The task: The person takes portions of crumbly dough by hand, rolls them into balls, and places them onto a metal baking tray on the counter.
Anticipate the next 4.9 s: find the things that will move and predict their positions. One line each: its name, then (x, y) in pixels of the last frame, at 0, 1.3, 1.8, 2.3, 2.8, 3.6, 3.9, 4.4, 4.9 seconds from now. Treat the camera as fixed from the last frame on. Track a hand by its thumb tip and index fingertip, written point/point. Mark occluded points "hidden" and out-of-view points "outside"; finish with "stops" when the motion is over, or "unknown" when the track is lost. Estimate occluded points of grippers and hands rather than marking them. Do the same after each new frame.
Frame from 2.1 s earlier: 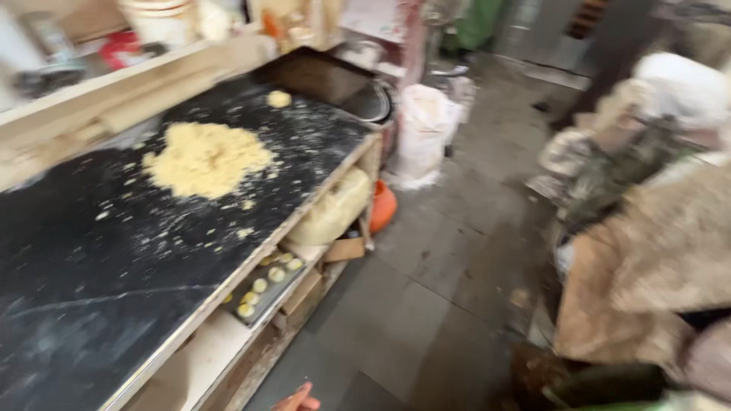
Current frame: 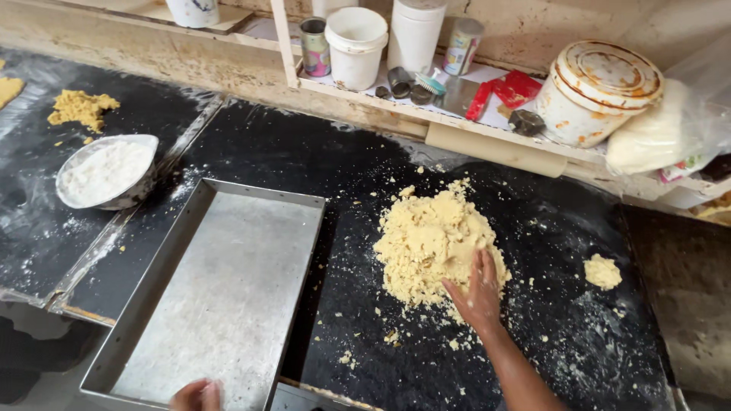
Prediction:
yellow dough ball: hidden (479, 317) (499, 308) (494, 343) (477, 330) (456, 326) (454, 339) (432, 333) (445, 306)
left hand: (245, 378)/(237, 373) (406, 369)/(404, 362) (432, 365)/(431, 361) (427, 370)/(429, 366) (449, 320)/(454, 308) (434, 295)/(448, 293) (430, 298)/(459, 309) (403, 302)/(440, 307) (395, 292)/(411, 292)
right hand: (447, 280)/(480, 252) (472, 319)/(478, 304) (485, 306)/(492, 297) (482, 350)/(488, 327) (470, 321)/(472, 315) (475, 322)/(467, 304) (454, 339)/(454, 326) (450, 349)/(449, 322) (443, 306)/(439, 304)

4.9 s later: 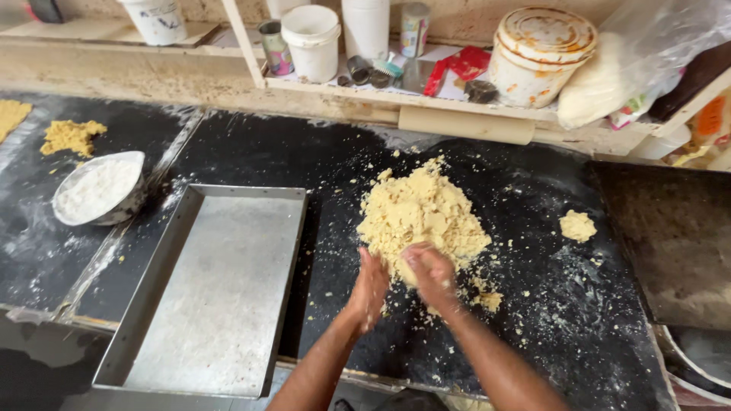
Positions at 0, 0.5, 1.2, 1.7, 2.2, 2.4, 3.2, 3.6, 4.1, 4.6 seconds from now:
yellow dough ball: (411, 266) (474, 295) (410, 279) (420, 288) (408, 308) (405, 291) (400, 307) (309, 326) (243, 343) (246, 345)
left hand: (360, 257)/(382, 261) (362, 276)/(384, 278) (394, 260)/(415, 251) (391, 260)/(423, 261) (390, 282)/(415, 288) (368, 272)/(405, 273) (361, 283)/(405, 268) (292, 303)/(324, 292) (251, 327)/(252, 332) (254, 315)/(246, 299)
right hand: (408, 266)/(406, 266) (455, 290)/(454, 286) (433, 276)/(423, 262) (423, 270)/(414, 267) (404, 292)/(400, 290) (414, 290)/(406, 279) (404, 303)/(395, 289) (304, 323)/(298, 306) (352, 307)/(351, 301) (405, 245)/(423, 220)

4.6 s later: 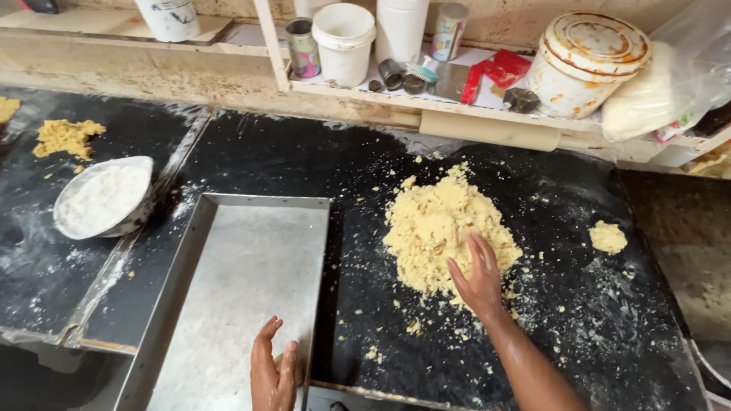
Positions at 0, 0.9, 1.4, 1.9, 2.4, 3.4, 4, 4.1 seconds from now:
yellow dough ball: hidden (486, 282) (471, 291) (488, 298) (466, 310) (474, 299) (482, 306) (475, 294)
left hand: (293, 344)/(282, 324) (430, 324)/(435, 314) (446, 268)/(475, 270) (459, 269)/(482, 276) (461, 289)/(462, 287) (438, 265)/(464, 277) (443, 269)/(476, 275) (436, 267)/(472, 271)
right hand: (448, 263)/(467, 237) (468, 285)/(482, 266) (490, 290)/(495, 270) (495, 283)/(487, 273) (476, 321)/(465, 298) (492, 286)/(473, 277) (496, 296)/(482, 284) (495, 303)/(488, 283)

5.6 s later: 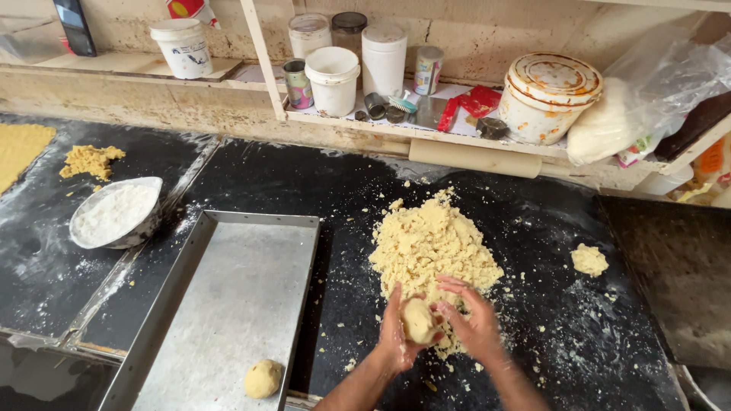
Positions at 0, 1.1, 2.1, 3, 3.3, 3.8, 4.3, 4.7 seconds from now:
yellow dough ball: (418, 321) (400, 310) (388, 346) (232, 368) stops
yellow dough ball: hidden hidden hidden hidden hidden (415, 296) (409, 315) (426, 305)
left hand: (400, 289)/(427, 301) (387, 282)/(409, 284) (355, 303)/(403, 311) (225, 344)/(214, 332) (255, 331)/(250, 313) (335, 321)/(337, 310) (330, 325)/(337, 317) (381, 312)/(389, 302)
right hand: (438, 310)/(433, 298) (410, 309)/(405, 286) (377, 331)/(371, 326) (400, 327)/(437, 297) (389, 274)/(412, 242) (401, 295)/(406, 290) (397, 324)/(399, 303) (412, 296)/(413, 294)

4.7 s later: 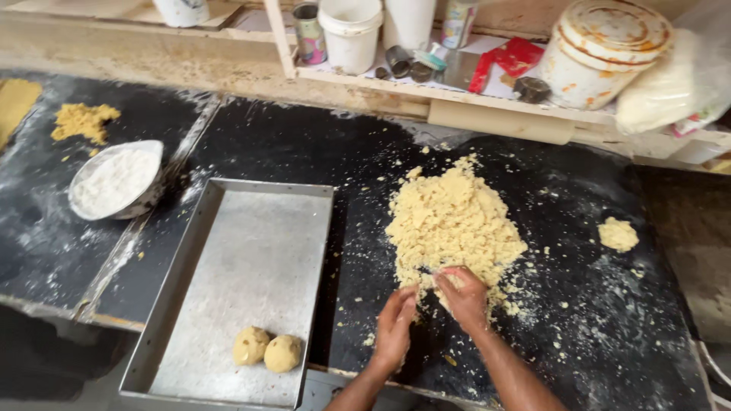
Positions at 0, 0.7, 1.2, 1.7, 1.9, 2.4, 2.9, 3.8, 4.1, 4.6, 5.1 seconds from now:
yellow dough ball: (450, 287) (456, 306) (453, 297) (456, 278) (457, 299) (448, 288) (438, 300) (448, 285) (442, 303) (410, 317) (280, 308)
left hand: (408, 297)/(414, 285) (438, 269)/(468, 280) (439, 254)/(468, 274) (435, 247)/(460, 254) (439, 263)/(470, 278) (445, 261)/(462, 261) (443, 279)/(447, 279) (425, 247)/(454, 251) (429, 268)/(464, 264) (396, 278)/(436, 280) (273, 295)/(279, 291)
right hand: (435, 277)/(436, 275) (465, 290)/(457, 286) (461, 296)/(457, 284) (477, 289)/(480, 263) (466, 294)/(469, 282) (463, 300)/(472, 267) (460, 298)/(456, 294) (463, 286)/(459, 262) (450, 288)/(441, 286) (402, 308)/(401, 301) (434, 305)/(436, 295)

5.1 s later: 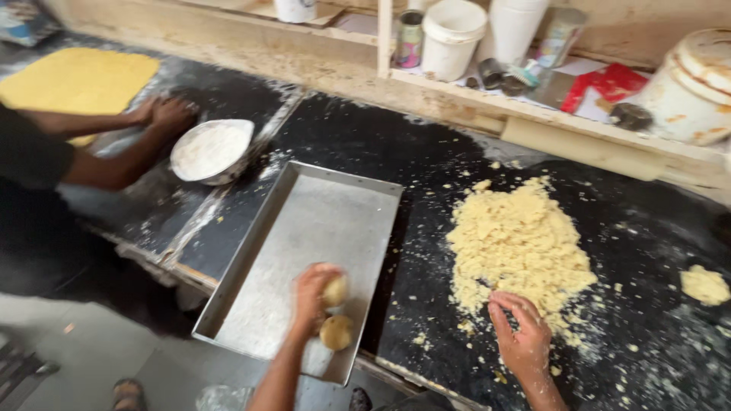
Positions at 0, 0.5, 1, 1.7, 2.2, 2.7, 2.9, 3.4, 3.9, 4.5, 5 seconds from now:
yellow dough ball: (331, 289) (282, 304) (277, 315) stops
yellow dough ball: hidden hidden (461, 232) (501, 323) (521, 310) (538, 306) (525, 294) (523, 308) (526, 321) (535, 316) (552, 313)
left hand: (331, 274)/(336, 272) (290, 281)/(272, 266) (336, 314)/(338, 303) (438, 303)/(449, 305) (497, 270)/(536, 286) (507, 267)/(535, 281) (505, 251)/(534, 268) (496, 265)/(531, 284) (510, 269)/(544, 293) (510, 265)/(554, 283) (519, 270)/(551, 262)
right hand: (494, 309)/(495, 300) (453, 312)/(488, 280) (447, 236)/(448, 219) (489, 320)/(491, 307) (537, 300)/(538, 280) (555, 292)/(540, 276) (550, 294)/(544, 270) (546, 296)/(532, 287) (531, 315)/(527, 301) (546, 313)/(543, 295) (582, 308)/(565, 286)

